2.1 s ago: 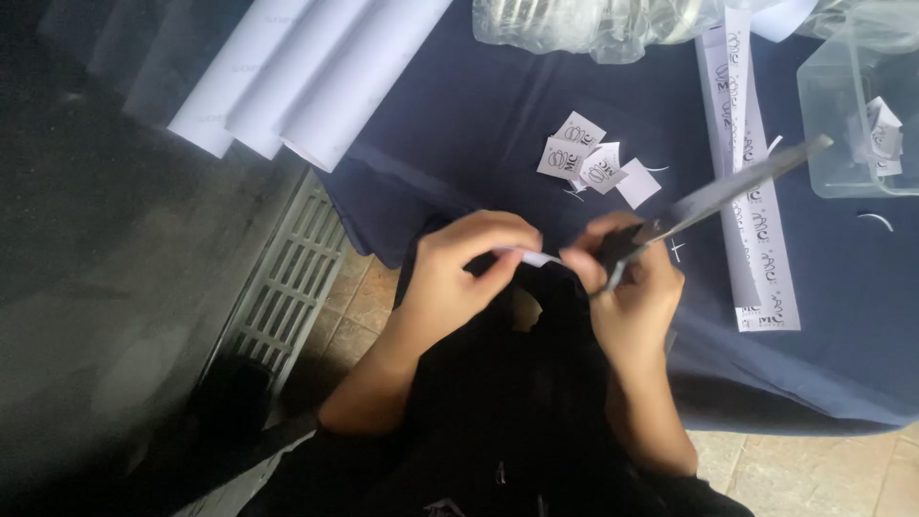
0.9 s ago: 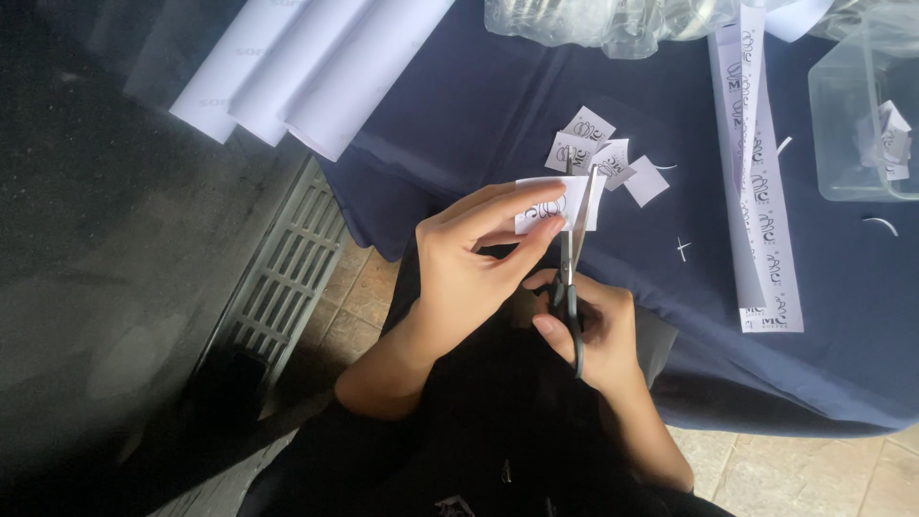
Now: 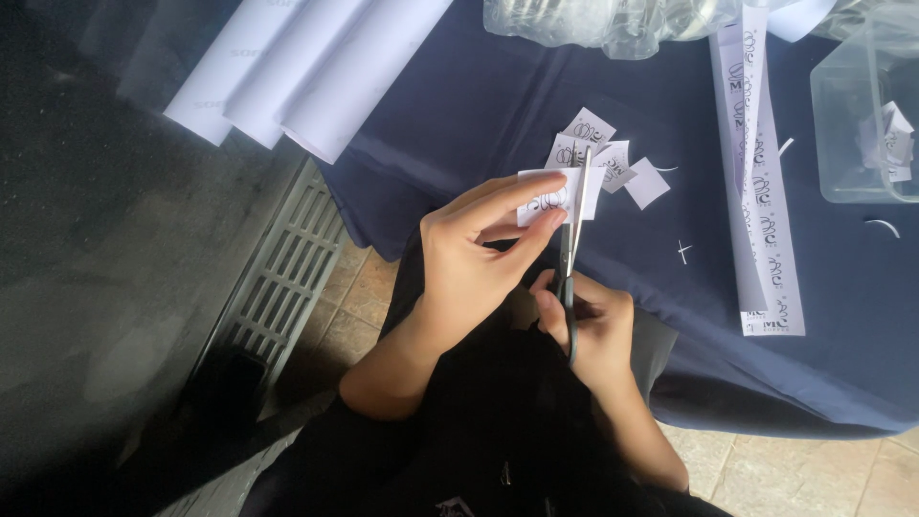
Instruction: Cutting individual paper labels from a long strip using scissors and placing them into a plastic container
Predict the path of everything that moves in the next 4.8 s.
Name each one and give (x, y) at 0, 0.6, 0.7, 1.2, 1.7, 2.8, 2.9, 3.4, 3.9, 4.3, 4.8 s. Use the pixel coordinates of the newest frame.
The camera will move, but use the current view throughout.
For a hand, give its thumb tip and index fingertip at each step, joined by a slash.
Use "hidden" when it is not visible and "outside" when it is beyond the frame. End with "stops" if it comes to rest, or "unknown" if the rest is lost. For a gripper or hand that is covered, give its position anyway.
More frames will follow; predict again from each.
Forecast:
black-handled scissors: (570, 256) (566, 217) (585, 216) (679, 220) (691, 204) (712, 196) stops
small printed paper label: (551, 197) (537, 157) (535, 148) hidden hidden hidden hidden hidden hidden hidden hidden
bunch of cut paper labels: (590, 146) (590, 146) (590, 146) (602, 144) (606, 75) outside stops
long printed label strip: (752, 161) (752, 161) (752, 161) (752, 161) (752, 161) (752, 161) (752, 161) (762, 152) (809, 141) (861, 108) (539, 174)
long printed label strip: hidden hidden hidden hidden hidden hidden hidden (783, 188) (831, 165) stops
left hand: (557, 207)/(559, 177) (544, 168)/(544, 137) (539, 153)/(544, 130) (603, 169)/(616, 86) (603, 71)/(597, 49) (684, 189)/(691, 153) (691, 212)/(702, 168) (652, 212)/(672, 162) (693, 200)/(711, 160) (722, 218)/(731, 171) (665, 206)/(672, 164)
right hand: (539, 288)/(536, 298) (539, 251)/(538, 274) (552, 260)/(560, 241) (640, 265)/(667, 226) (687, 266)/(708, 232) outside outside (790, 252)/(811, 242) (888, 246)/(905, 250) outside (834, 186)/(796, 176)

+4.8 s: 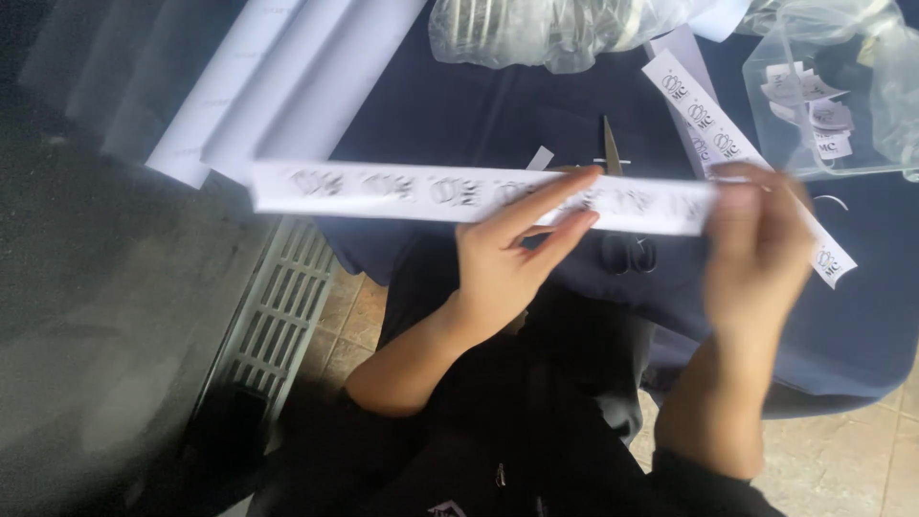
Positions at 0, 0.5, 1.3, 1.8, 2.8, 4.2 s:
black-handled scissors: (613, 167) (613, 167) (559, 286) (543, 274) stops
long printed label strip: (488, 195) (404, 195) (379, 199) (374, 231) stops
left hand: (592, 214)/(587, 177) (514, 195)/(517, 171) (540, 203)/(516, 164) (526, 238)/(507, 203) stops
right hand: (743, 181)/(717, 175) (618, 264)/(635, 210) (563, 370)/(534, 297) (556, 361)/(524, 291) (559, 366)/(525, 293) (554, 358)/(525, 298)

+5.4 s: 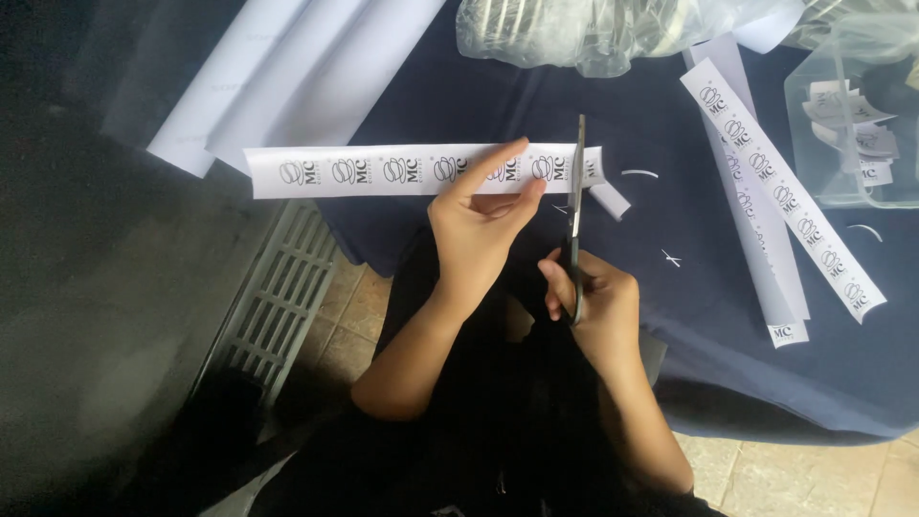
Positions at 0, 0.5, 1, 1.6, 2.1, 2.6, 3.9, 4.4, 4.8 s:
black-handled scissors: (576, 227) (562, 279) (573, 280) (574, 282) (572, 274) (569, 255) (564, 300) (549, 303) (566, 289)
long printed label strip: (421, 171) (427, 189) (434, 210) (433, 214) (433, 213) (422, 197) (430, 201) (427, 202) (458, 232)
left hand: (538, 181)/(522, 144) (537, 196)/(523, 145) (558, 223)/(553, 189) (553, 223)/(553, 190) (553, 221)/(549, 185) (550, 208)/(546, 170) (526, 201)/(504, 164) (520, 202)/(499, 163) (544, 245)/(536, 208)
right hand: (541, 260)/(544, 278) (532, 341)/(521, 296) (534, 348)/(526, 308) (534, 347)/(526, 316) (533, 319)/(527, 301) (533, 286)/(532, 300) (521, 373)/(526, 305) (523, 371)/(524, 319) (534, 337)/(531, 313)

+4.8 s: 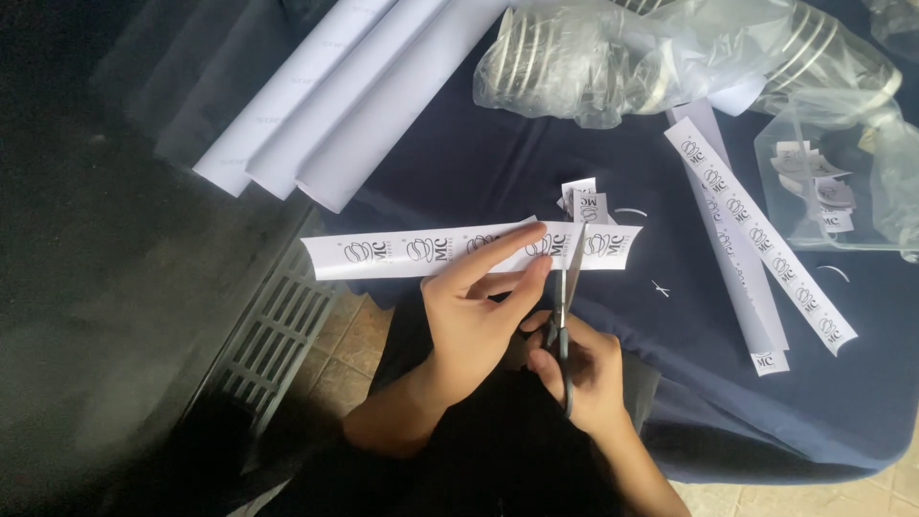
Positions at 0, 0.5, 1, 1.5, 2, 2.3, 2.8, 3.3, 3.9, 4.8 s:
black-handled scissors: (561, 309) (563, 311) (564, 311) (565, 299) (561, 282) (555, 264) (610, 274) (637, 304) (571, 355) (575, 252)
long printed label strip: (470, 248) (471, 252) (469, 254) (468, 245) (465, 224) (463, 206) (459, 226) (463, 269) (504, 294) (516, 183)
left hand: (544, 263)/(538, 230) (545, 270)/(536, 234) (544, 273)/(536, 235) (546, 261)/(534, 223) (546, 238)/(534, 203) (535, 221)/(529, 187) (520, 228)/(535, 200) (525, 273)/(522, 250) (552, 300)/(551, 275) (556, 188)/(556, 161)
right hand: (532, 351)/(529, 332) (536, 354)/(527, 336) (534, 356)/(528, 338) (537, 337)/(532, 337) (535, 310)/(531, 328) (531, 295)/(529, 312) (562, 300)/(564, 290) (579, 362)/(582, 323) (546, 409)/(538, 379) (557, 290)/(539, 284)

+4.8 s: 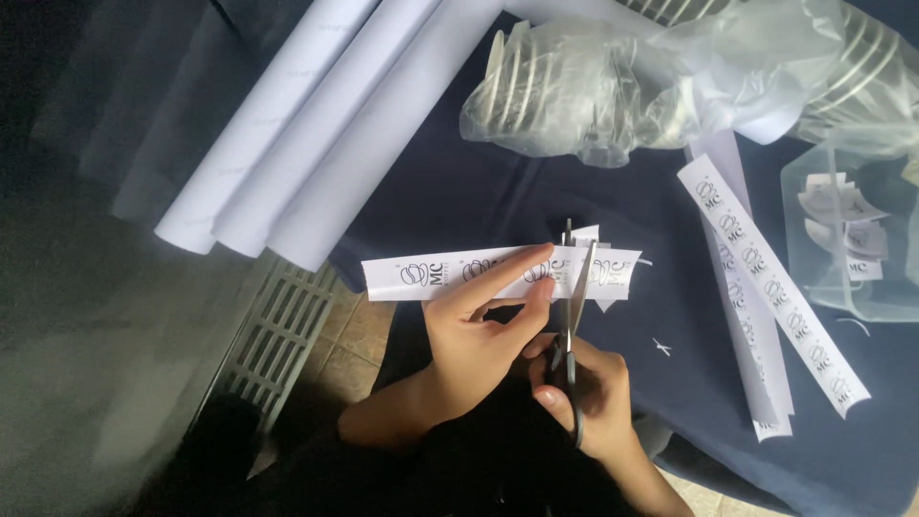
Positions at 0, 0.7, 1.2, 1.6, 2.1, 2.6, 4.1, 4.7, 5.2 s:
black-handled scissors: (567, 333) (575, 296) (574, 289) (657, 268) (590, 323) (563, 301) (558, 271) (554, 306) (556, 303)
long printed label strip: (498, 273) (508, 233) (491, 225) (487, 225) (481, 199) (522, 228) (493, 211) (512, 197) (544, 228)
left hand: (545, 278)/(546, 251) (557, 237)/(551, 204) (558, 236)/(553, 200) (537, 225)/(561, 193) (506, 216)/(497, 179) (551, 237)/(542, 207) (554, 221)/(533, 185) (524, 218)/(501, 181) (539, 234)/(542, 208)
right hand: (544, 391)/(529, 359) (547, 332)/(544, 340) (543, 321)/(557, 362) (597, 301)/(592, 280) (574, 405)/(539, 344) (540, 372)/(523, 326) (520, 313)/(525, 321) (521, 376)/(513, 331) (520, 368)/(518, 327)

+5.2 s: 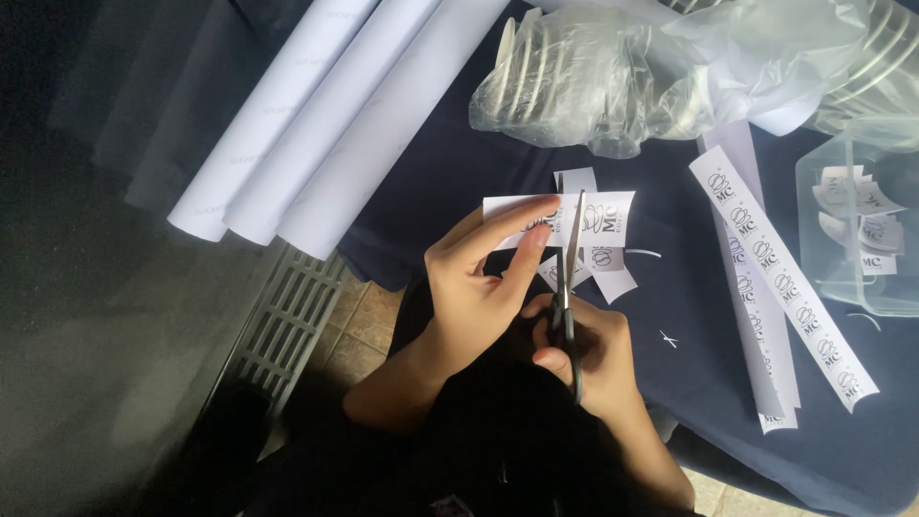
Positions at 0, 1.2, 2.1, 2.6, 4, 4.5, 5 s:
black-handled scissors: (564, 294) (566, 292) (562, 281) (570, 269) (572, 294) (569, 287) (568, 286)
long printed label strip: (556, 220) (559, 227) (534, 221) (539, 198) (557, 203) (552, 224) (551, 224)
left hand: (550, 226)/(554, 201) (548, 231)/(556, 210) (544, 224)/(553, 201) (514, 201)/(532, 176) (542, 216)/(535, 189) (544, 233)/(540, 206) (543, 232)/(538, 204)
right hand: (529, 355)/(527, 318) (530, 353)/(522, 320) (528, 314)/(530, 323) (527, 322)/(533, 304) (547, 346)/(524, 297) (538, 332)/(525, 287) (537, 333)/(527, 284)

